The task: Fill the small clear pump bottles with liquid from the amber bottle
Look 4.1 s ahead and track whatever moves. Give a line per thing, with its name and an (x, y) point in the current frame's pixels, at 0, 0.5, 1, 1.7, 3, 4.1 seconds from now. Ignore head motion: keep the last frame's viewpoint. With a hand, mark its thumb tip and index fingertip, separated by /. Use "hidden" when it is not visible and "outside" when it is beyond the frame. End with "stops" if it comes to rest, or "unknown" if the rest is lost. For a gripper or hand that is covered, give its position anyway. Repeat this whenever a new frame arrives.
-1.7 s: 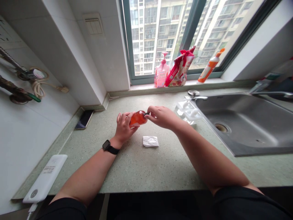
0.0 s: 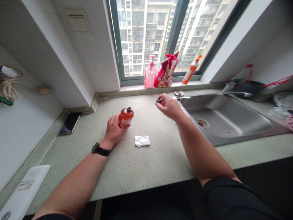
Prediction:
amber bottle: (126, 117) (125, 117) (125, 117) (123, 117) (119, 116) (119, 116)
small black bottle cap: (158, 101) (158, 115) stops
small clear square bottle: (177, 115) (177, 115) (177, 115) hidden (171, 117) (138, 132)
white pump head with tube: hidden hidden hidden hidden (174, 110) (139, 127)
folded white tissue: (142, 141) (142, 141) (142, 141) (142, 141) (143, 142) (143, 148)
left hand: (130, 125)/(122, 114) (128, 124)/(122, 115) (128, 124)/(122, 116) (128, 124)/(119, 112) (140, 137)/(140, 133) (142, 138)/(139, 124)
right hand: (156, 105)/(157, 102) (158, 119)/(157, 116) (158, 118)/(156, 116) (159, 114)/(157, 109) (169, 113)/(171, 111) (135, 131)/(138, 127)

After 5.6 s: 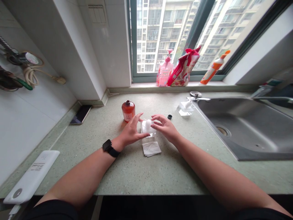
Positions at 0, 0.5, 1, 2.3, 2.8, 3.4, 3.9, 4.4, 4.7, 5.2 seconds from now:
white pump head with tube: (148, 124) (149, 124) (149, 123) (153, 118) (160, 117) (164, 115) (164, 115) (162, 117) (162, 117) (179, 107)
right hand: (150, 126)/(151, 122) (149, 126)/(150, 121) (148, 126)/(148, 121) (149, 123)/(147, 117) (159, 122)/(159, 117) (162, 120)/(162, 115) (163, 119)/(163, 114) (161, 121)/(160, 118) (162, 121)/(161, 118) (177, 111)/(177, 109)

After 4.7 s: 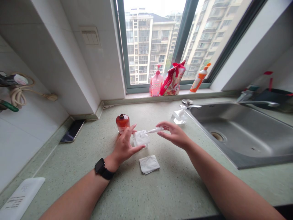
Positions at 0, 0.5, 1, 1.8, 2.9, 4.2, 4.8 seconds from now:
small clear square bottle: (141, 139) (142, 140) (142, 140) (142, 140) (144, 138) (149, 115) (150, 116)
white pump head with tube: (157, 130) (171, 118) (178, 125) (176, 129) (174, 129) hidden hidden
left hand: (144, 146)/(136, 125) (143, 146)/(137, 126) (143, 146)/(136, 126) (143, 146)/(138, 127) (144, 148)/(137, 129) (129, 131)/(122, 119) (132, 134)/(124, 121)
right hand: (157, 133)/(156, 129) (171, 122)/(170, 119) (179, 130)/(177, 127) (176, 131)/(174, 126) (146, 148)/(145, 133) (149, 123)/(152, 110) (151, 123)/(151, 110)

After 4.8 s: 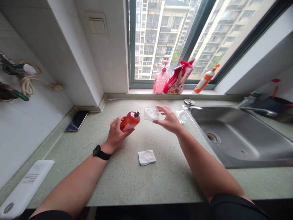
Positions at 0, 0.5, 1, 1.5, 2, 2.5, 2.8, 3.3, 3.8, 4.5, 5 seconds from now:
amber bottle: (130, 121) (133, 123) (134, 124) stops
left hand: (134, 129)/(126, 117) (135, 131)/(130, 118) (136, 132)/(130, 119) (138, 133)/(131, 120) stops

